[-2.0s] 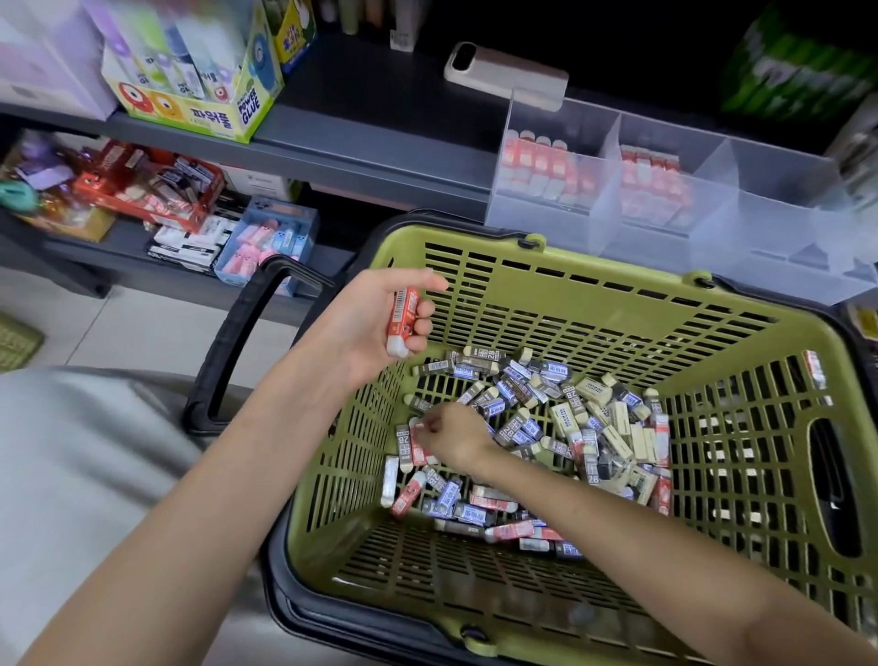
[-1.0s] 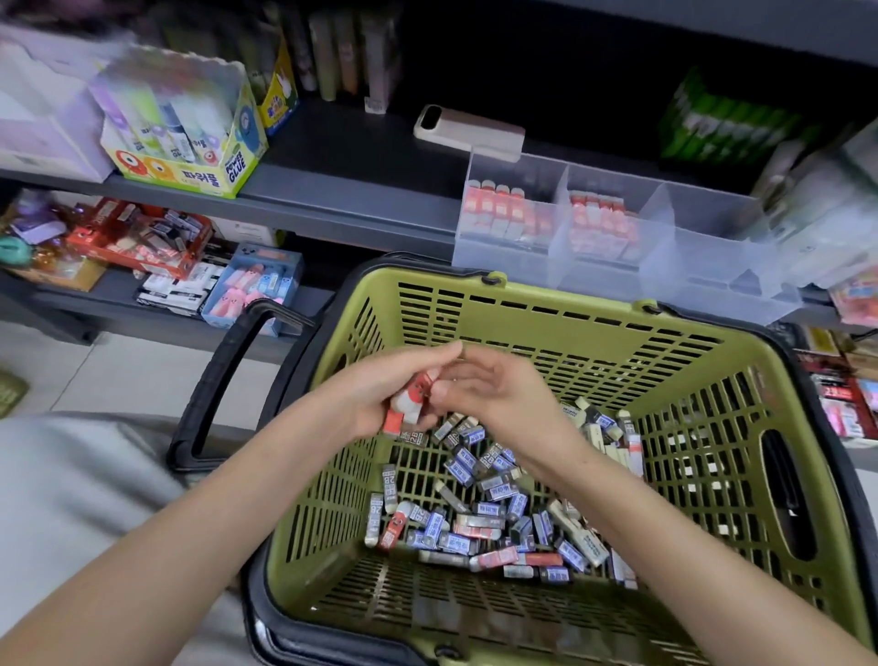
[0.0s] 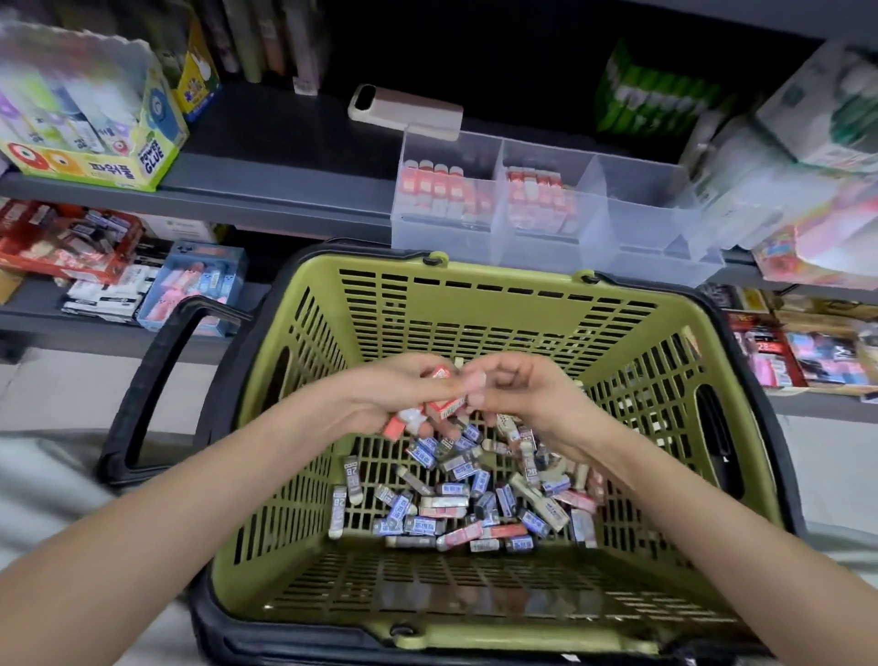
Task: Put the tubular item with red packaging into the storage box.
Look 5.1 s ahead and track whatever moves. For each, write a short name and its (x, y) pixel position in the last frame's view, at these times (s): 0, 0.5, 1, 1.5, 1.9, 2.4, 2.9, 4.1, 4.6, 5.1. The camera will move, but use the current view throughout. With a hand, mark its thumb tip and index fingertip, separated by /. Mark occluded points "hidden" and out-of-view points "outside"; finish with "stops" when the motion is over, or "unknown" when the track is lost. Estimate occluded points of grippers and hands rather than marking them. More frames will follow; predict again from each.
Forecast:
red-sleeved stick eraser: (397, 426) (445, 431) (451, 442) (463, 449) (468, 442) (418, 396) (396, 375) (402, 391) (393, 382) (385, 379)
red-sleeved stick eraser: hidden hidden hidden hidden hidden hidden hidden (460, 515) (460, 515) (447, 463)
red-sleeved stick eraser: hidden hidden hidden hidden hidden hidden hidden (468, 363) (436, 331) (425, 323)
left hand: (485, 388)/(471, 396) (495, 407)/(491, 391) (503, 411)/(499, 401) (516, 413)/(508, 403) (532, 413)/(539, 393) (478, 369)/(490, 339) (453, 331)/(461, 294) (470, 345)/(473, 333) (447, 320)/(445, 311) (436, 313)/(437, 301)
right hand: (470, 404)/(456, 378) (503, 416)/(516, 437) (548, 402)/(569, 413) (551, 416)/(561, 416) (518, 410)/(501, 396) (476, 545)/(465, 523) (462, 524)/(442, 485) (463, 355)/(458, 366) (452, 492)/(463, 483) (447, 447)/(448, 439)

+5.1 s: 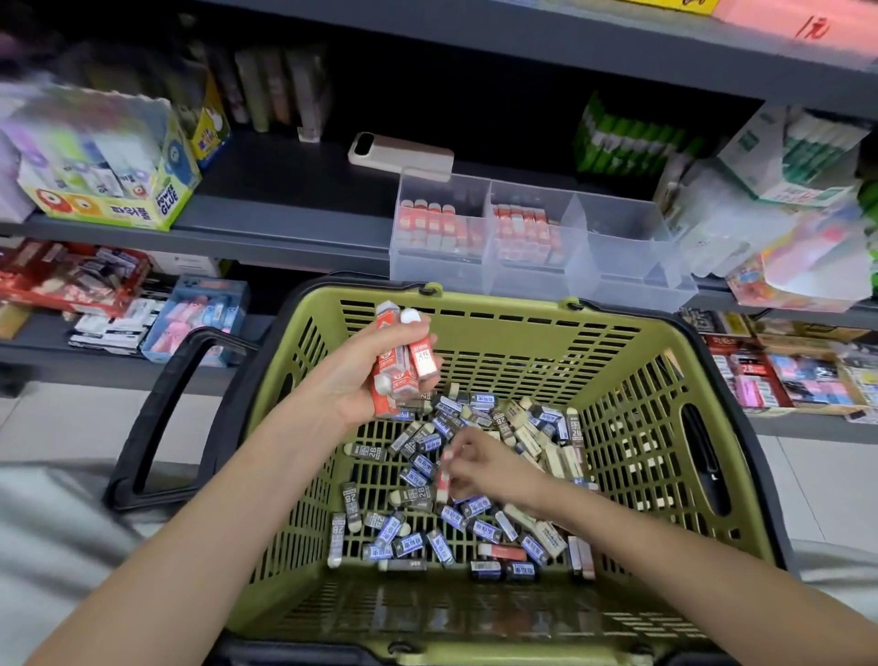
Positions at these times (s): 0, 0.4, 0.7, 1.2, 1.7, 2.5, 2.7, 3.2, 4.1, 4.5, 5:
red-sleeved stick eraser: (383, 401) (369, 328) (368, 269) (362, 248) (360, 249) (370, 251) (381, 251) (360, 249) (370, 261) (398, 266) (428, 255)
red-sleeved stick eraser: (443, 483) (510, 240) (485, 177) (466, 196) (461, 207) stops
red-sleeved stick eraser: (420, 347) (397, 271) (392, 216) (388, 203) (384, 209) (420, 223) (464, 180) (479, 219) (480, 206) (480, 198) (480, 198)
red-sleeved stick eraser: (387, 330) (359, 244) (353, 179) (347, 164) (345, 169) (376, 173) (381, 168) (350, 172) (405, 176) (574, 189) (554, 225)
red-sleeved stick eraser: hidden hidden hidden hidden hidden hidden hidden hidden (389, 217) (415, 233) (446, 223)
left hand: (430, 337)/(431, 327) (401, 254)/(402, 249) (397, 191)/(398, 189) (388, 177)/(393, 178) (386, 187)/(389, 181) (416, 173)/(431, 191) (417, 161)/(436, 186) (386, 166)/(403, 181) (394, 147)/(441, 209) (441, 165)/(458, 213) (475, 161)/(493, 204)
right hand: (443, 468)/(443, 461) (507, 245)/(525, 255) (477, 184)/(481, 198) (463, 201)/(465, 184) (454, 203)/(460, 197) (410, 212)/(401, 180) (455, 177)/(460, 141) (466, 193)/(466, 184) (408, 183)/(399, 188) (569, 178)/(590, 168) (542, 213)/(562, 202)

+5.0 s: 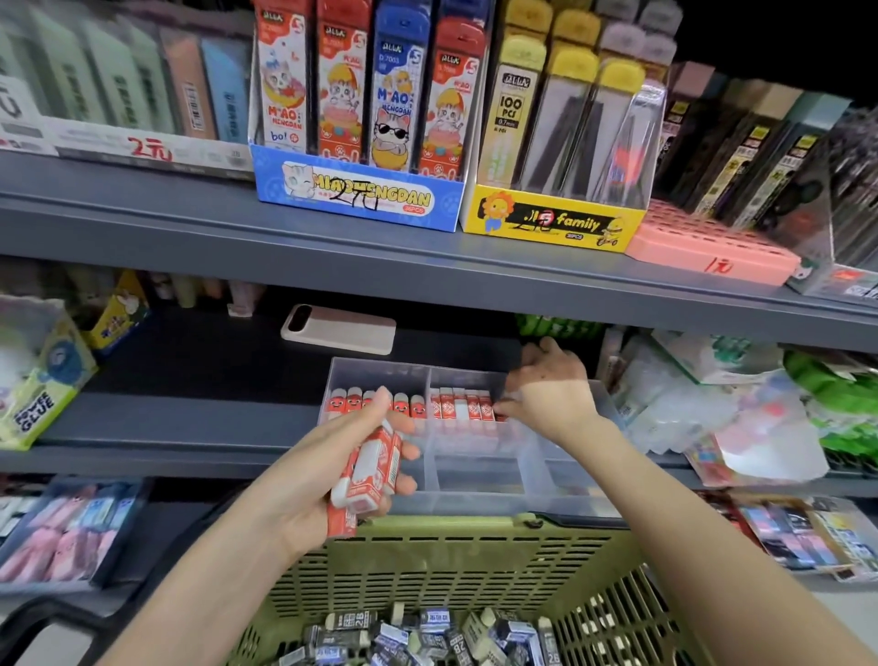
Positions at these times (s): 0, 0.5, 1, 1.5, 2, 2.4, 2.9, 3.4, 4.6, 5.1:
red-sleeved stick eraser: (342, 520) (396, 505) (383, 460) (263, 431) (263, 440) (307, 446) hidden hidden hidden hidden
red-sleeved stick eraser: hidden (445, 450) (516, 400) (356, 399) (338, 398) stops
red-sleeved stick eraser: (366, 471) (421, 467) (413, 432) (287, 388) (301, 395) (355, 389) (527, 391) (527, 382) (509, 399) (501, 410)
red-sleeved stick eraser: hidden hidden (389, 435) (263, 403) (270, 415) (315, 420) hidden hidden hidden hidden
left hand: (399, 402)/(425, 436) (459, 416)/(454, 386) (437, 389)/(439, 387) (294, 339)/(300, 349) (292, 348)/(276, 361) (339, 353)/(323, 370) (489, 384)/(490, 396) (513, 365)/(509, 378) (487, 407)/(503, 405) (485, 407)/(498, 403)
right hand: (487, 396)/(508, 380) (444, 428)/(428, 440) (515, 372)/(527, 369) (344, 366)/(359, 377) (356, 395)/(345, 388) (360, 410)/(364, 391) (551, 369)/(550, 367) (539, 384)/(544, 388) (490, 388)/(505, 378) (485, 395)/(490, 382)

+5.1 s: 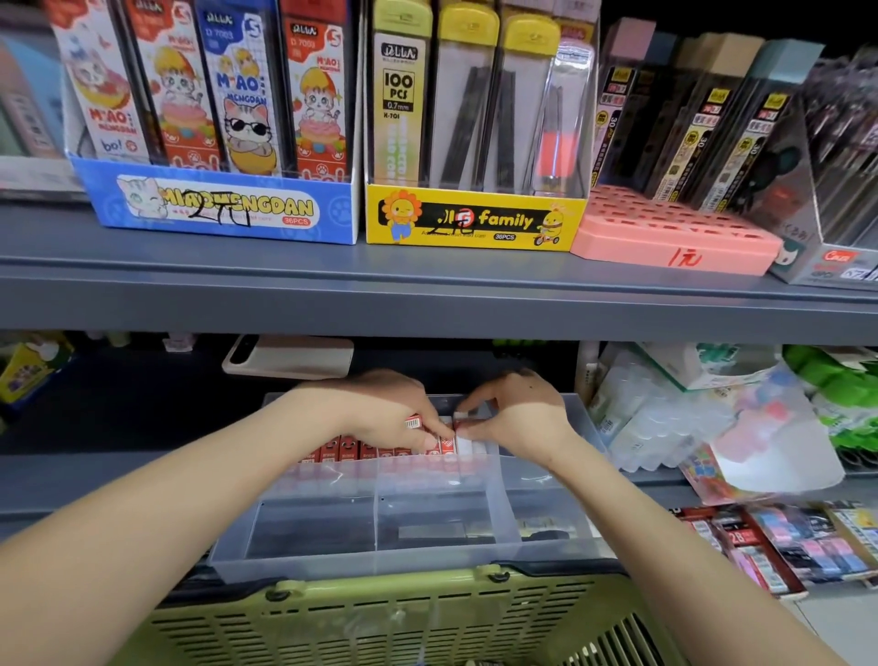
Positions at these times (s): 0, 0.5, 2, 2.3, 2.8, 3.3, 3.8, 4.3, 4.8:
red-sleeved stick eraser: hidden hidden (173, 522) (178, 522) (184, 532) (197, 484) (203, 484) (338, 435) (358, 440)
red-sleeved stick eraser: hidden hidden (167, 479) (154, 468) (340, 431) (319, 438) (312, 437) stops
left hand: (444, 435)/(462, 427) (429, 387)/(445, 387) (142, 457)/(159, 439) (133, 446)/(163, 432) (142, 463)/(165, 453) (157, 478)/(147, 439) (163, 480)/(179, 435) (246, 499)/(249, 441) (249, 500)/(253, 445)
right hand: (444, 421)/(452, 404) (459, 425)/(460, 411) (304, 433)/(306, 416) (156, 504)/(158, 487) (359, 401)/(344, 408) (311, 419)/(324, 418) (170, 530)/(172, 529) (320, 426)/(355, 455) (347, 427)/(345, 453)

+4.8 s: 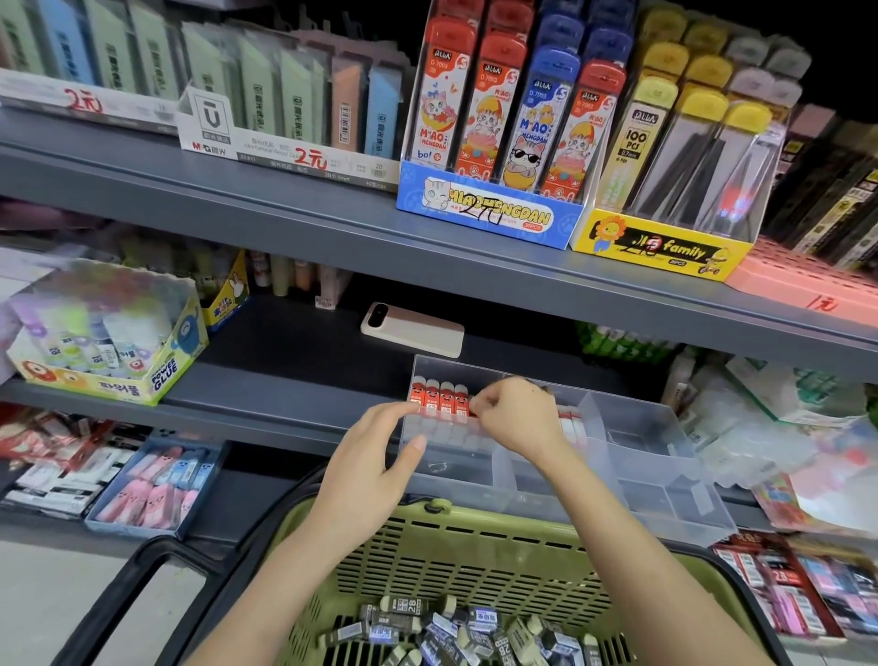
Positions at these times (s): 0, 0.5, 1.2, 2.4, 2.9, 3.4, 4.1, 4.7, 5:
red-sleeved stick eraser: hidden hidden outside outside outside outside outside (531, 441) (484, 401)
red-sleeved stick eraser: hidden hidden hidden hidden hidden outside (426, 643) (396, 456) (400, 423)
red-sleeved stick eraser: hidden hidden outside outside outside outside outside (381, 506) (386, 466)
left hand: (423, 432)/(423, 392) (383, 468)/(388, 433) (390, 607)/(404, 580) outside outside outside (456, 616)/(459, 631) (411, 405)/(411, 431) (409, 376)/(413, 400)
right hand: (479, 395)/(472, 416) (513, 532)/(505, 538) outside outside outside outside outside (524, 431)/(522, 405) (481, 385)/(480, 373)

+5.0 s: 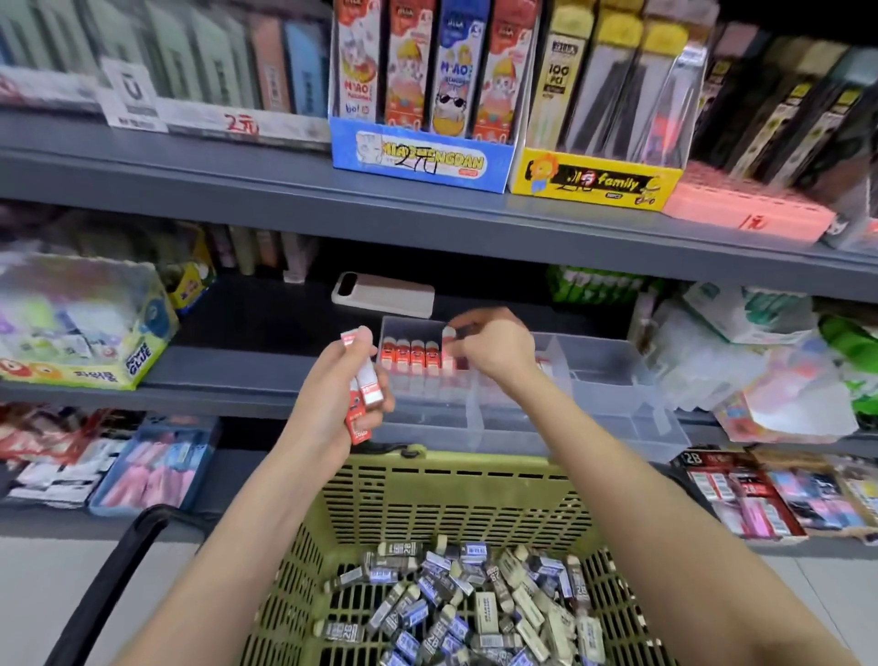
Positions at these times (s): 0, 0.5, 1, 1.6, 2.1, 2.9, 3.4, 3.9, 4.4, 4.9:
red-sleeved stick eraser: (366, 376) (364, 372) (393, 388) (525, 343) (479, 351) stops
red-sleeved stick eraser: hidden hidden hidden (421, 386) (439, 376) (447, 363) (467, 351) (490, 352) stops
red-sleeved stick eraser: (357, 416) (354, 412) (371, 428) (396, 426) (389, 418) (389, 420) (399, 419) (421, 378) (436, 364) (447, 340)
left hand: (369, 331)/(377, 354) (370, 329)/(377, 350) (405, 332)/(430, 384) (430, 353)/(452, 381) (433, 347)/(445, 373) (441, 355)/(442, 361) (455, 337)/(446, 352) (428, 367)/(433, 344) (437, 343)/(444, 345) (447, 332)/(440, 318)
right hand: (448, 337)/(447, 326) (451, 345)/(446, 323) (400, 373)/(386, 349) (528, 325)/(533, 330) (471, 339)/(480, 348) (480, 351)/(484, 371) (478, 349)/(476, 359) (492, 351)/(508, 377) (443, 371)/(446, 382) (483, 350)/(483, 358)

